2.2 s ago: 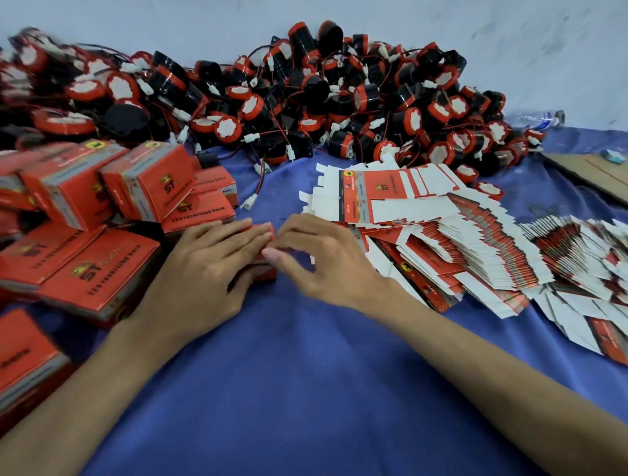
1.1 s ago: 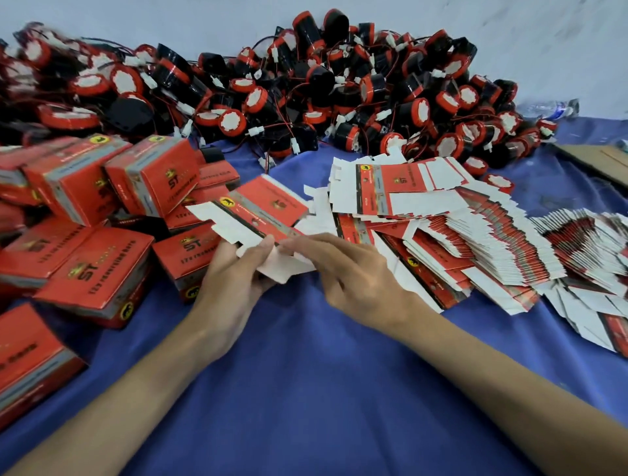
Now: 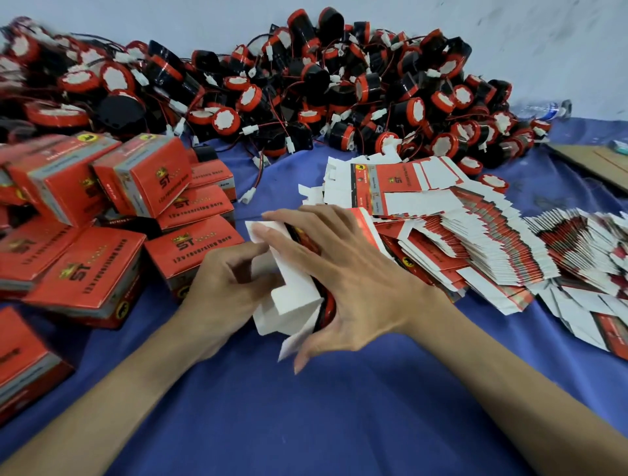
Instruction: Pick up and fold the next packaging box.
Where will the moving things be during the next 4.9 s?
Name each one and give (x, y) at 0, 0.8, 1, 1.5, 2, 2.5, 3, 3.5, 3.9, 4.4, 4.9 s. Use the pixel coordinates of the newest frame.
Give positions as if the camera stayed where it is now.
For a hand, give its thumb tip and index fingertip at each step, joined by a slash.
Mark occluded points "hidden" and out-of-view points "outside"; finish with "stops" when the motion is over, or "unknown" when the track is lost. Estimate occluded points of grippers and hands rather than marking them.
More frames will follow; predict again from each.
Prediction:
red packaging box: (309, 275) (297, 276) (297, 276) (298, 277) (298, 276) (296, 271) (300, 279) (285, 244) (289, 241) (285, 247) (280, 246)
left hand: (291, 277)/(306, 261) (255, 221)/(280, 240) (254, 219)/(286, 235) (248, 216)/(284, 240) (244, 215)/(279, 250) (252, 217)/(289, 229) (286, 261)/(315, 234) (267, 239)/(290, 215) (288, 241)/(286, 198) (290, 258)/(297, 206) (289, 235)/(290, 211)
right hand: (277, 357)/(259, 221) (263, 333)/(255, 259) (264, 339)/(261, 261) (273, 312)/(274, 279) (301, 281)/(283, 276) (279, 300)/(299, 281) (310, 274)/(278, 250) (304, 229)/(305, 194) (301, 234)/(317, 183) (282, 264)/(293, 199) (277, 275)/(276, 204)

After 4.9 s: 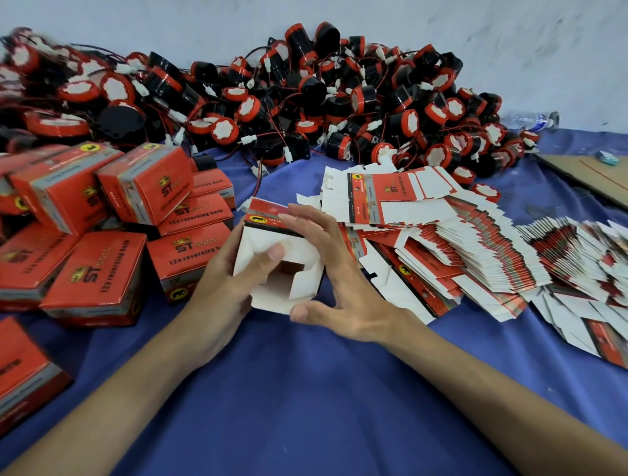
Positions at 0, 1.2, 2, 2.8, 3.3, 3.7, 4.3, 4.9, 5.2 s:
red packaging box: (281, 255) (286, 243) (282, 244) (279, 226) (292, 234) (306, 230) (283, 250) (278, 248) (278, 247)
red and black headlamp: (271, 151) (271, 151) (271, 151) (271, 151) (271, 151) (271, 151) (271, 151) (264, 154) (313, 130)
left hand: (289, 245)/(289, 221) (282, 239)/(288, 216) (284, 252)/(289, 224) (272, 250)/(262, 211) (285, 296)/(271, 204) (319, 268)/(233, 182) (290, 297)/(258, 210) (288, 291)/(261, 213) (290, 294)/(261, 216)
right hand: (279, 284)/(276, 214) (297, 248)/(284, 212) (292, 258)/(324, 186) (306, 238)/(302, 207) (273, 280)/(308, 201) (329, 271)/(325, 210) (305, 157)/(288, 160) (277, 159)/(274, 125) (331, 157)/(317, 142)

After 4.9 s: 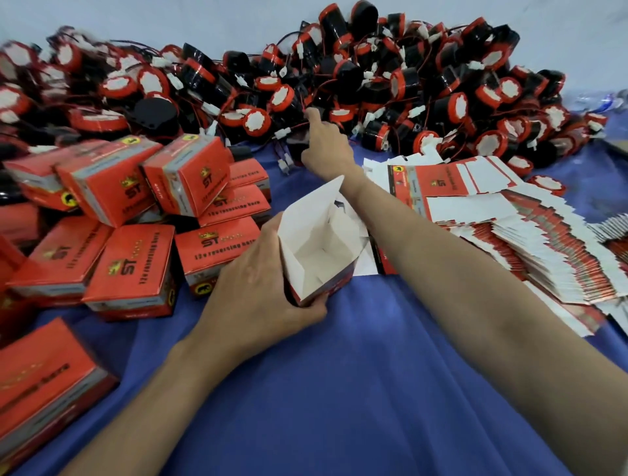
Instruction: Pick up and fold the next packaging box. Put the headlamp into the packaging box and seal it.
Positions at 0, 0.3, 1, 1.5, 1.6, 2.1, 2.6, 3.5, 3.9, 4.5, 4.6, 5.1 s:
red packaging box: (319, 250) (319, 249) (313, 269) (314, 261) (314, 261) (308, 264) (324, 261) (307, 259) (306, 258) (307, 263) (308, 263) (311, 269)
red and black headlamp: (300, 147) (364, 119) (333, 260) (309, 271) (312, 276) (311, 274) (317, 277) hidden hidden hidden hidden hidden
left hand: (329, 296)/(301, 212) (332, 300)/(301, 215) (335, 301)/(311, 198) (335, 309)/(304, 207) (334, 308)/(306, 210) (337, 302)/(309, 223) (335, 307)/(306, 220) (318, 275)/(304, 236) (322, 279)/(301, 225) (331, 282)/(301, 227) (334, 286)/(304, 231) (304, 259)/(310, 222)
right hand: (313, 151)/(309, 115) (376, 149)/(360, 133) (310, 198)/(311, 200) (320, 227)/(318, 225) (305, 235)/(318, 237) (291, 253)/(295, 241) (373, 219)/(364, 201) (294, 248)/(293, 231) (295, 254)/(293, 250) (288, 247)/(286, 255) (292, 255)/(292, 270) (303, 261)/(296, 273)

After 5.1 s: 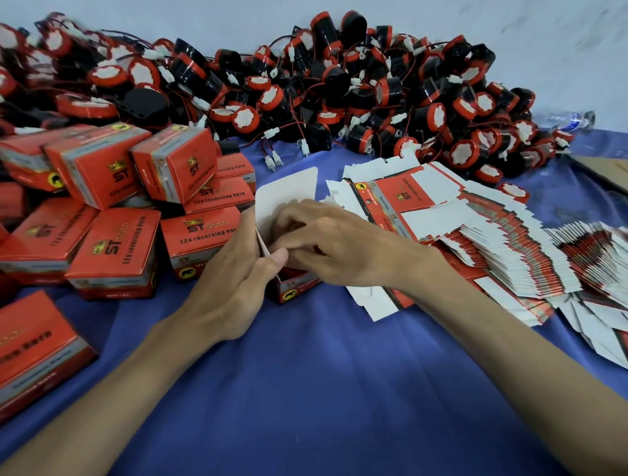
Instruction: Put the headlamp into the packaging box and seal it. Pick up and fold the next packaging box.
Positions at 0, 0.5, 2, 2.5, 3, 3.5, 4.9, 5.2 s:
red packaging box: (289, 255) (286, 252) (297, 263) (298, 265) (305, 264) (143, 140) (83, 230) (83, 230)
red packaging box: hidden hidden hidden hidden hidden (389, 251) (350, 280) (343, 266)
left hand: (283, 245)/(290, 210) (285, 251)/(282, 221) (306, 262)/(311, 227) (303, 276)/(307, 242) (308, 283)/(319, 243) (225, 208)/(244, 177) (304, 255)/(318, 239) (307, 262)/(325, 242)
right hand: (282, 248)/(275, 259) (283, 274)/(290, 284) (312, 253)/(312, 222) (319, 257)/(313, 240) (320, 259)/(321, 252) (355, 236)/(381, 196) (297, 277)/(300, 220) (285, 344)/(285, 221)

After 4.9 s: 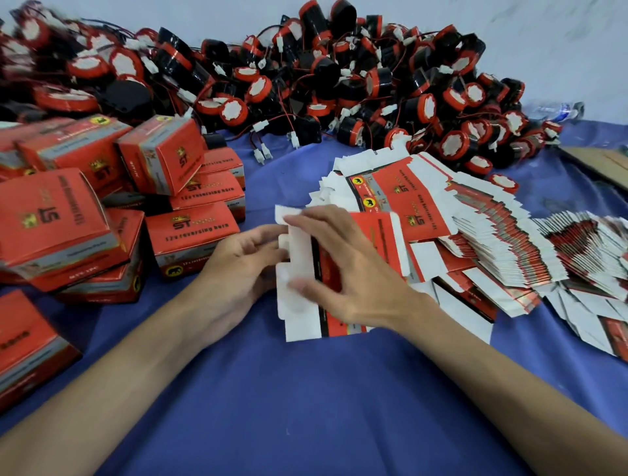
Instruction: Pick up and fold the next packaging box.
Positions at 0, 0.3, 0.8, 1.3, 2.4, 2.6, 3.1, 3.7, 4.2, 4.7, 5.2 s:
red packaging box: (339, 273) (332, 259) (333, 245) (325, 243) (306, 272) (304, 274) (303, 285) (308, 289) (313, 260) (318, 253) (308, 255)
left hand: (293, 249)/(306, 232) (296, 256)/(314, 236) (300, 243)/(308, 247) (301, 248)/(316, 239) (309, 266)/(308, 248) (290, 259)/(299, 257) (280, 248)/(275, 251) (297, 253)/(305, 248) (281, 228)/(291, 213) (272, 232)/(286, 241) (315, 254)/(291, 249)
right hand: (285, 271)/(288, 213) (274, 338)/(273, 214) (281, 298)/(275, 198) (291, 334)/(285, 196) (295, 318)/(265, 228) (293, 310)/(261, 249) (285, 325)/(262, 235) (299, 325)/(292, 290) (296, 270)/(320, 257) (312, 253)/(318, 242) (297, 269)/(300, 218)

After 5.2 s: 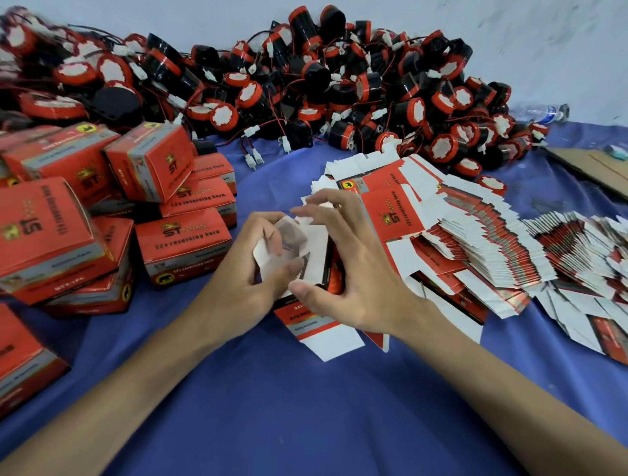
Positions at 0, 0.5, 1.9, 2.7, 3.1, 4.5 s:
red packaging box: (299, 260) (299, 262) (308, 265) (302, 275) (302, 272) (282, 229)
left hand: (307, 259)/(282, 254) (280, 257)/(297, 236) (322, 257)/(320, 220) (310, 289)/(326, 233) (313, 292)/(324, 286) (306, 274)/(267, 203)
right hand: (288, 275)/(291, 224) (289, 274)/(291, 230) (285, 281)/(314, 231) (266, 296)/(287, 234) (273, 309)/(293, 233) (270, 129)/(271, 136)

